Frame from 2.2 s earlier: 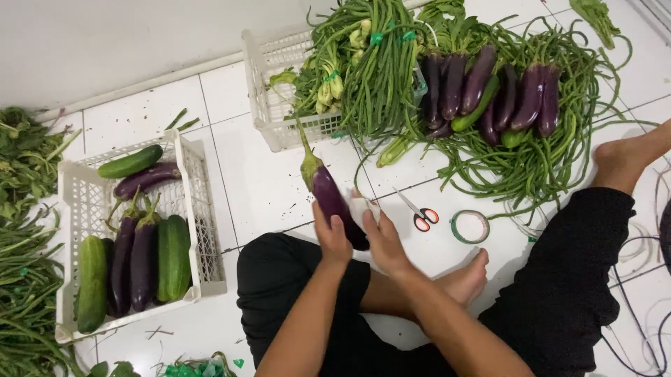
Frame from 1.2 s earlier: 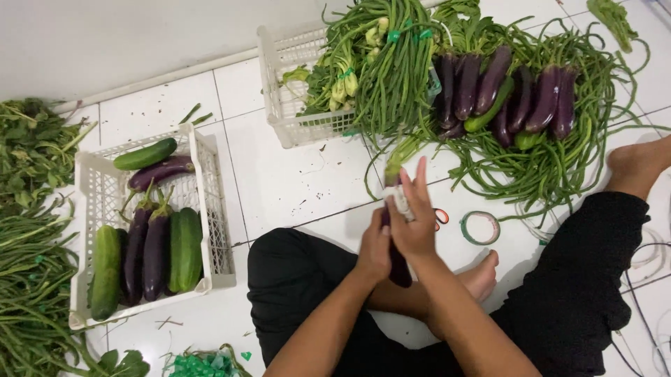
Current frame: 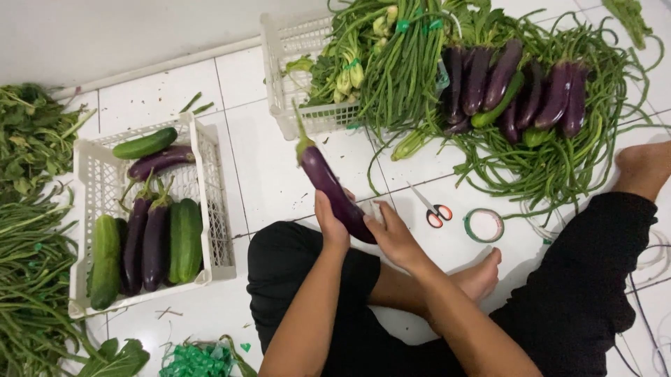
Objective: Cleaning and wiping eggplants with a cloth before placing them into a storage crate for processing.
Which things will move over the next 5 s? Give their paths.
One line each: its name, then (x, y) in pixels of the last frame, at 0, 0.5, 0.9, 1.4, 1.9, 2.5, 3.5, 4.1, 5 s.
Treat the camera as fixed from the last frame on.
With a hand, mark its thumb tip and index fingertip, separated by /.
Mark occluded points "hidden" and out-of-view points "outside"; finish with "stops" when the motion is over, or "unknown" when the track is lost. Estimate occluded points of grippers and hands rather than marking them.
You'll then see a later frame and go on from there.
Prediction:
long purple eggplant: (329, 190) (351, 200) (388, 228) (308, 196) (327, 204) (358, 226) (434, 299) (412, 223) (377, 142)
white wiping cloth: (377, 216) (367, 202) (380, 202) (365, 219) (364, 209) (382, 244) (462, 255) (438, 182) (395, 173)
left hand: (314, 191)/(342, 195) (335, 198)/(352, 186) (365, 215)/(380, 204) (284, 207)/(315, 193) (319, 219)/(331, 193) (351, 251)/(374, 233) (422, 307)/(433, 266) (403, 227)/(410, 207) (369, 156)/(384, 150)
right hand: (361, 212)/(373, 201) (373, 214)/(376, 194) (382, 211)/(377, 195) (364, 210)/(378, 209) (370, 214)/(370, 209) (372, 259)/(374, 222) (459, 247)/(453, 235) (424, 194)/(425, 142) (393, 175)/(383, 184)

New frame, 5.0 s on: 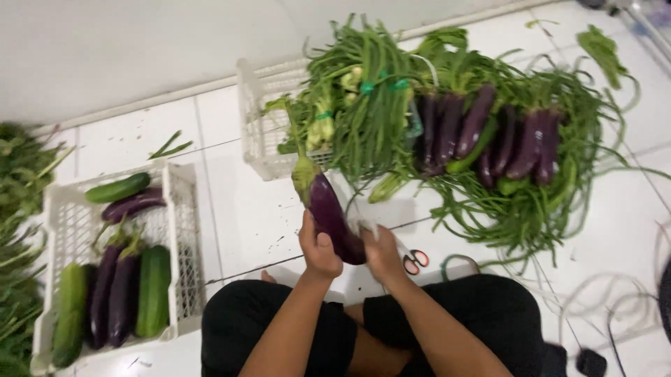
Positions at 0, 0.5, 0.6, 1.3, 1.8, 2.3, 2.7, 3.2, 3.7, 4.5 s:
long purple eggplant: (328, 214) (354, 206) (334, 201) (362, 206) (291, 211) (335, 204) (364, 212) (352, 208) (356, 216) (311, 205)
white wiping cloth: (363, 222) (364, 236) (348, 250) (367, 228) (363, 240) (366, 252) (397, 232) (367, 236) (373, 230) (365, 241)
left hand: (317, 233)/(338, 218) (346, 224)/(355, 210) (334, 215)/(340, 201) (362, 229)/(353, 207) (302, 217)/(289, 194) (361, 217)/(336, 198) (380, 229)/(364, 207) (350, 219)/(344, 199) (351, 215)/(358, 203) (315, 201)/(312, 194)
right hand: (359, 226)/(351, 232) (355, 256)/(371, 202) (337, 260)/(345, 216) (367, 239)/(365, 211) (362, 235)/(373, 235) (379, 246)/(365, 230) (402, 245)/(388, 257) (361, 239)/(364, 208) (366, 237)/(361, 224) (362, 235)/(353, 233)

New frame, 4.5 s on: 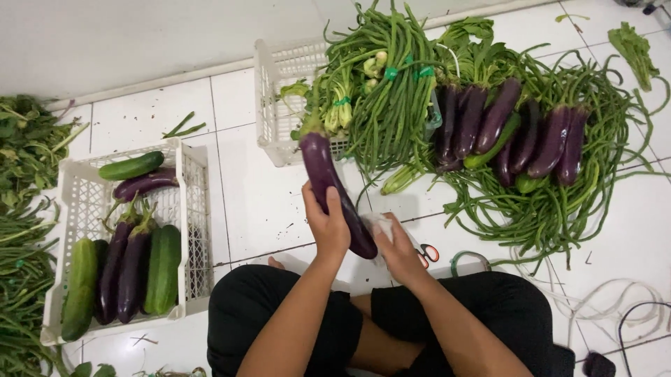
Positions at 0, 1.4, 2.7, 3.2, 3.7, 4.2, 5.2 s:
long purple eggplant: (328, 192) (406, 209) (388, 202) (378, 187) (311, 207) (327, 187) (298, 203)
white wiping cloth: (380, 230) (436, 206) (405, 223) (369, 200) (361, 216) (358, 212) (353, 237)
left hand: (332, 187)/(329, 180) (397, 226)/(399, 202) (391, 223)/(375, 199) (376, 218)/(370, 194) (335, 208)/(292, 194) (331, 206)/(326, 182) (304, 219)/(301, 182)
right hand: (377, 224)/(367, 222) (424, 203)/(452, 173) (402, 226)/(386, 209) (372, 223)/(374, 195) (375, 211)/(372, 213) (355, 242)/(353, 208) (367, 222)/(341, 230)

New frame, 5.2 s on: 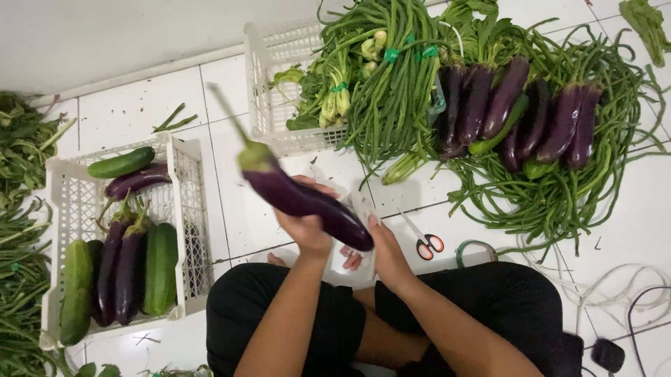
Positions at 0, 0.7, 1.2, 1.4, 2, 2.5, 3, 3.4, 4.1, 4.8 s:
long purple eggplant: (302, 201) (397, 204) (385, 215) (395, 213) (315, 199) (360, 193) (395, 201) (296, 189) (335, 193) (325, 175)
white wiping cloth: (360, 232) (418, 214) (414, 180) (432, 180) (363, 257) (387, 233) (428, 186) (355, 232) (370, 258) (352, 224)
left hand: (309, 220)/(304, 178) (398, 214)/(380, 186) (392, 208)/(391, 190) (400, 213)/(403, 192) (326, 212)/(315, 189) (360, 207)/(352, 176) (395, 217)/(395, 188) (269, 194)/(309, 175) (349, 201)/(331, 171) (318, 177)/(320, 160)
right hand: (374, 217)/(348, 225) (414, 208)/(425, 175) (393, 206)/(406, 175) (406, 208)/(429, 178) (383, 214)/(355, 210) (413, 205)/(380, 191) (395, 210)/(414, 165) (371, 226)/(359, 198) (386, 218)/(365, 214) (350, 239)/(351, 199)

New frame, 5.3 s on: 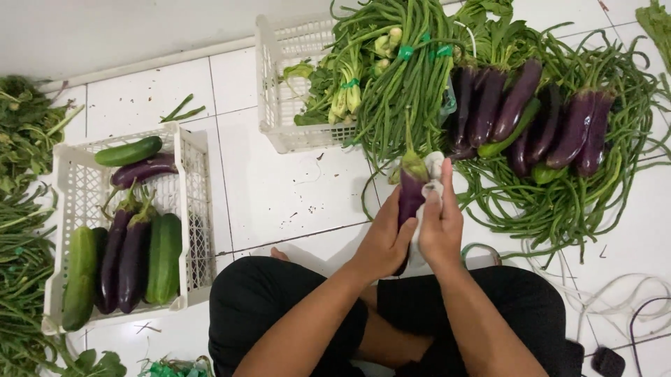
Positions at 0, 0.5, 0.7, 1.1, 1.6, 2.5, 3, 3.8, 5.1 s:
long purple eggplant: (410, 206) (314, 181) (313, 191) (324, 198) (378, 188) (393, 197) (341, 173) (353, 194) (403, 197)
white wiping cloth: (432, 183) (360, 219) (370, 228) (373, 248) (382, 246) (399, 249) (367, 225) (370, 252) (410, 210)
left hand: (414, 215)/(408, 179) (305, 184)/(312, 164) (293, 187)/(317, 168) (304, 199)/(325, 171) (404, 208)/(370, 173) (404, 207)/(385, 180) (347, 187)/(339, 162) (355, 214)/(347, 184) (396, 218)/(400, 187)
right hand: (432, 197)/(449, 162) (360, 225)/(352, 198) (377, 212)/(357, 209) (389, 215)/(377, 211) (401, 215)/(382, 195) (408, 208)/(415, 183) (361, 234)/(364, 193) (384, 220)/(374, 212) (408, 212)/(407, 191)

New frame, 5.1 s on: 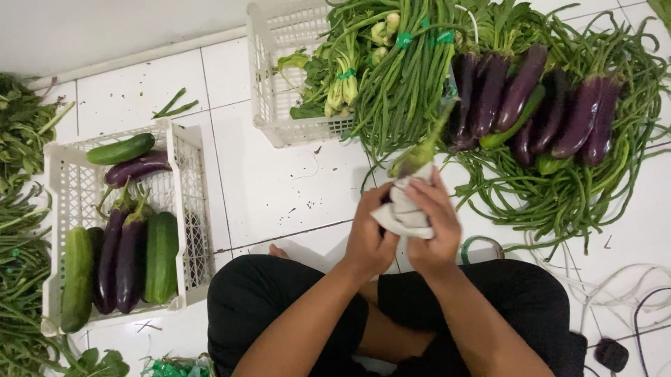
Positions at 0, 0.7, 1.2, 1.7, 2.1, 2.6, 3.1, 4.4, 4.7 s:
long purple eggplant: (399, 194) (324, 174) (305, 185) (402, 214) (302, 174) (405, 217) (369, 195) (403, 214) (360, 189)
white wiping cloth: (407, 207) (379, 207) (354, 240) (430, 208) (350, 243) (428, 222) (390, 214) (426, 216) (370, 220)
left hand: (392, 216)/(397, 183) (344, 194)/(319, 166) (324, 188)/(318, 177) (402, 222)/(408, 203) (285, 181)/(303, 160) (400, 217)/(412, 197) (379, 192)/(363, 173) (401, 215)/(416, 207) (360, 199)/(358, 175)
right hand: (405, 210)/(404, 188) (367, 216)/(381, 188) (343, 258)/(344, 215) (423, 209)/(453, 167) (345, 264)/(343, 207) (411, 211)/(446, 164) (380, 218)/(404, 174) (451, 244)/(425, 178) (383, 231)/(369, 187)

